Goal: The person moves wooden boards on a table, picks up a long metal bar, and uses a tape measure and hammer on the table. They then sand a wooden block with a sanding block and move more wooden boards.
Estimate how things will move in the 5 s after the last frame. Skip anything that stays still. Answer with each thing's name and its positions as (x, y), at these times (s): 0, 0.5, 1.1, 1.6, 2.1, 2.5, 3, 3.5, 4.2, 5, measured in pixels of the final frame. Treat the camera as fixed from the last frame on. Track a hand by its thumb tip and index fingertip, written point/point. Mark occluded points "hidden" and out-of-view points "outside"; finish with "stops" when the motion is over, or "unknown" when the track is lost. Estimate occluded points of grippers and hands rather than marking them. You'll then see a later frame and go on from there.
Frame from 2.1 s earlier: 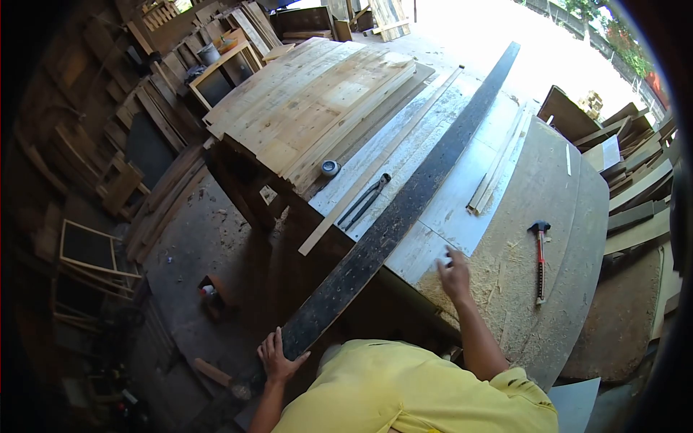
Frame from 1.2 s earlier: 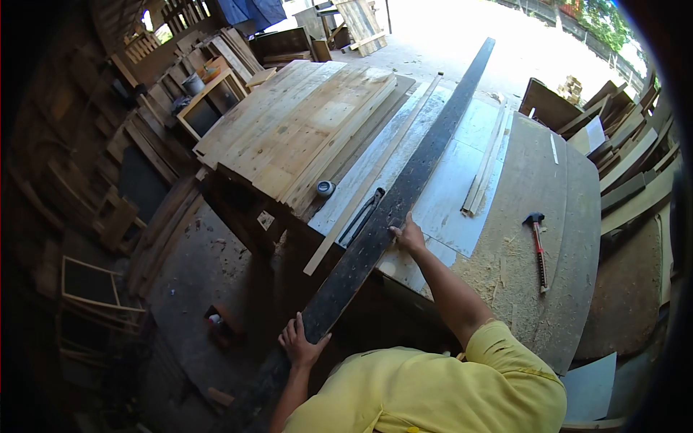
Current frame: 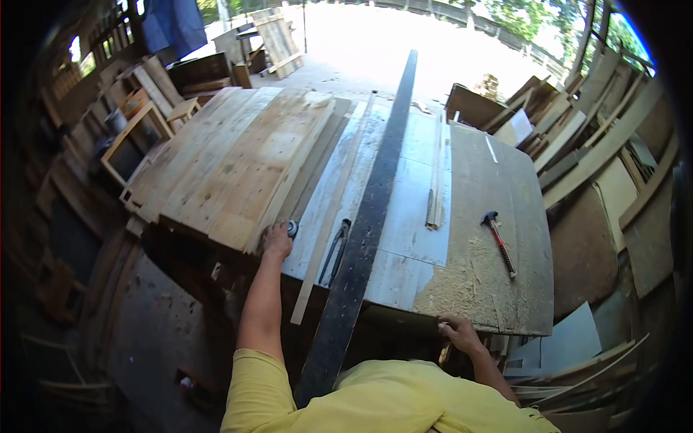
tape measure: (290, 228) (286, 235) (241, 354) (390, 252) (432, 253) (433, 258) (428, 269) (420, 276) (428, 282) (441, 260)
left hand: (287, 239)/(287, 221) (290, 242)/(282, 226) (247, 348)/(231, 345) (399, 262)/(384, 244) (438, 263)/(438, 239) (440, 270)/(438, 248) (427, 273)/(422, 276) (411, 274)/(410, 277) (388, 274)/(380, 276) (260, 264)/(267, 271)
right hand: (440, 327)/(440, 320) (441, 250)/(444, 244) (443, 218)/(443, 205) (434, 193)/(431, 190) (431, 244)/(417, 251) (433, 248)/(416, 245) (422, 283)/(420, 267) (423, 280)/(407, 266) (435, 296)/(410, 271) (438, 268)/(432, 257)

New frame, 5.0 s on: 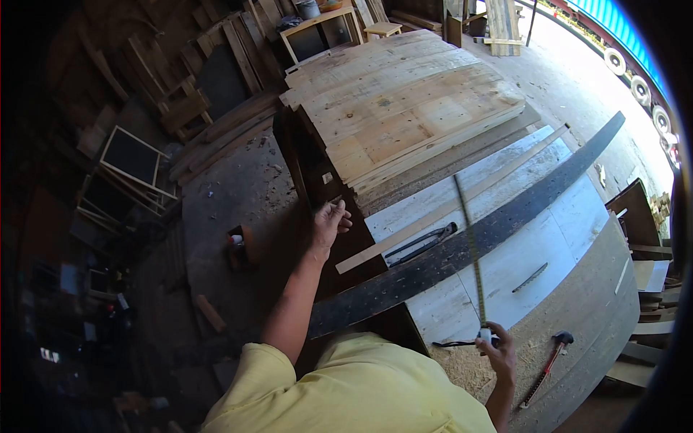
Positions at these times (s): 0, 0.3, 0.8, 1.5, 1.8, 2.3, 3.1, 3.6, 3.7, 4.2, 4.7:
tape measure: (487, 337) (525, 320) (493, 337) (463, 347) (464, 347) (465, 344) (464, 341) (528, 338) (535, 338) (534, 323) (532, 320)
left hand: (342, 203)/(345, 213) (327, 235)/(317, 218) (366, 237)/(368, 230) (386, 233)/(395, 243) (382, 230)/(392, 240) (386, 232)/(395, 243) (424, 259)/(431, 268) (392, 268)/(384, 261) (391, 275)/(379, 268) (405, 280)/(388, 277) (403, 279)/(391, 280)
right hand: (478, 341)/(485, 326) (532, 319)/(529, 310) (490, 340)/(493, 324) (454, 354)/(455, 342) (454, 350)/(455, 337) (458, 349)/(459, 331) (454, 347)/(459, 328) (518, 342)/(527, 329) (526, 340)/(535, 328) (525, 327)/(537, 313) (524, 324)/(534, 311)

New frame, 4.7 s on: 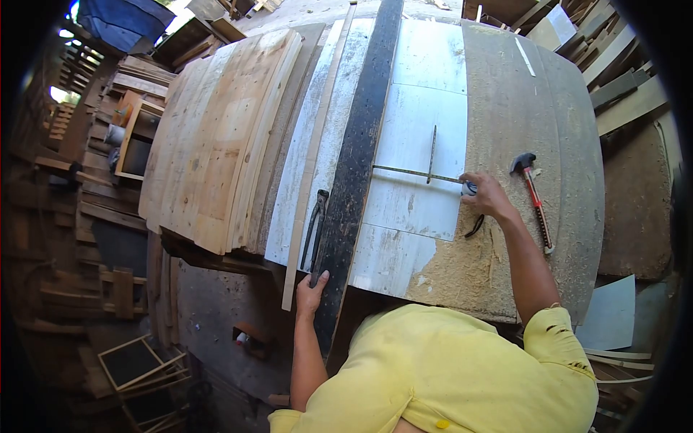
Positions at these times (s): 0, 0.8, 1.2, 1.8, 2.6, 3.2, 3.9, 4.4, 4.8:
long black bar: (349, 195) (369, 195) (368, 193) (369, 192) (370, 189) (373, 195) stops
tape measure: (469, 188) (487, 195) (486, 196) (487, 196) (486, 198) (493, 198) (514, 199) (495, 194) (488, 195)
left hand: (327, 273)/(324, 279) (350, 280)/(344, 292) (350, 280)/(344, 291) (350, 282)/(343, 291) (350, 283)/(342, 291) (357, 303)/(346, 310) (357, 299)/(345, 307) (353, 288)/(343, 298) (353, 288)/(344, 295)
right hand: (464, 200)/(463, 179) (482, 207)/(481, 185) (482, 208)/(481, 188) (482, 209)/(481, 188) (482, 211)/(482, 190) (488, 211)/(488, 191) (509, 210)/(508, 191) (492, 205)/(490, 185) (484, 203)/(483, 184)

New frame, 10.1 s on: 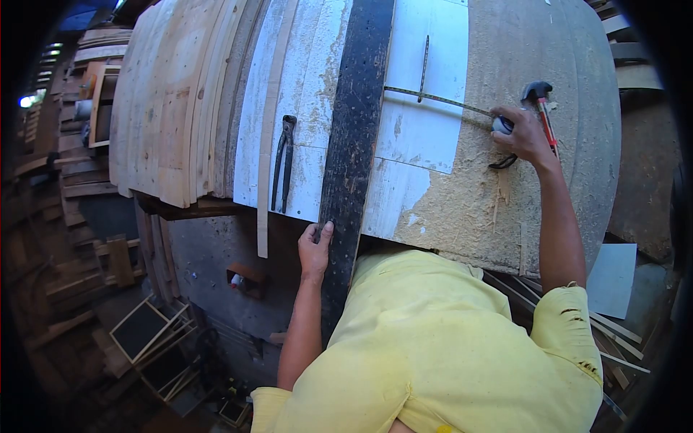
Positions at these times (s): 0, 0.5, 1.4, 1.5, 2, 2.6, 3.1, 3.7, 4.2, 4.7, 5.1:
tape measure: (502, 126) (503, 126) (517, 59) (517, 59) (507, 58) stops
right hand: (499, 135)/(496, 112) (500, 134)/(496, 112) (514, 65)/(510, 48) (512, 65)/(509, 48) (503, 66)/(499, 49) stops

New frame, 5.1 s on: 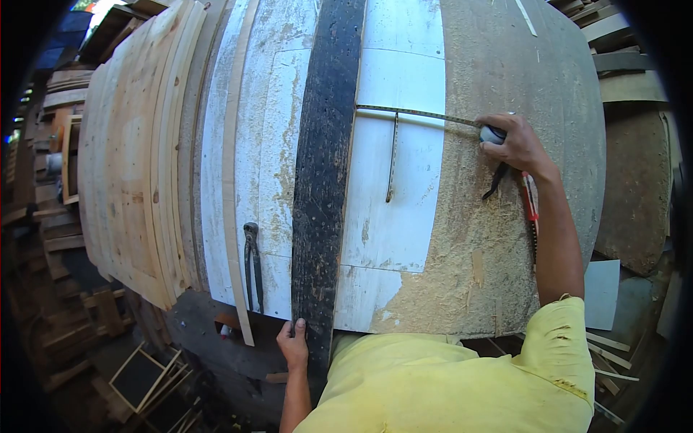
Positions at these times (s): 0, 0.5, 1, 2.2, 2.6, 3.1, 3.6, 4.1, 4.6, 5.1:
tape measure: (493, 134) (492, 134) (492, 133) (492, 136) (500, 154) (488, 222) (482, 224) stops
right hand: (488, 146)/(482, 120) (487, 145)/(481, 120) (489, 143)/(481, 120) (488, 143)/(481, 120) (494, 160)/(488, 137) (485, 230)/(481, 203) (477, 232)/(475, 205) stops

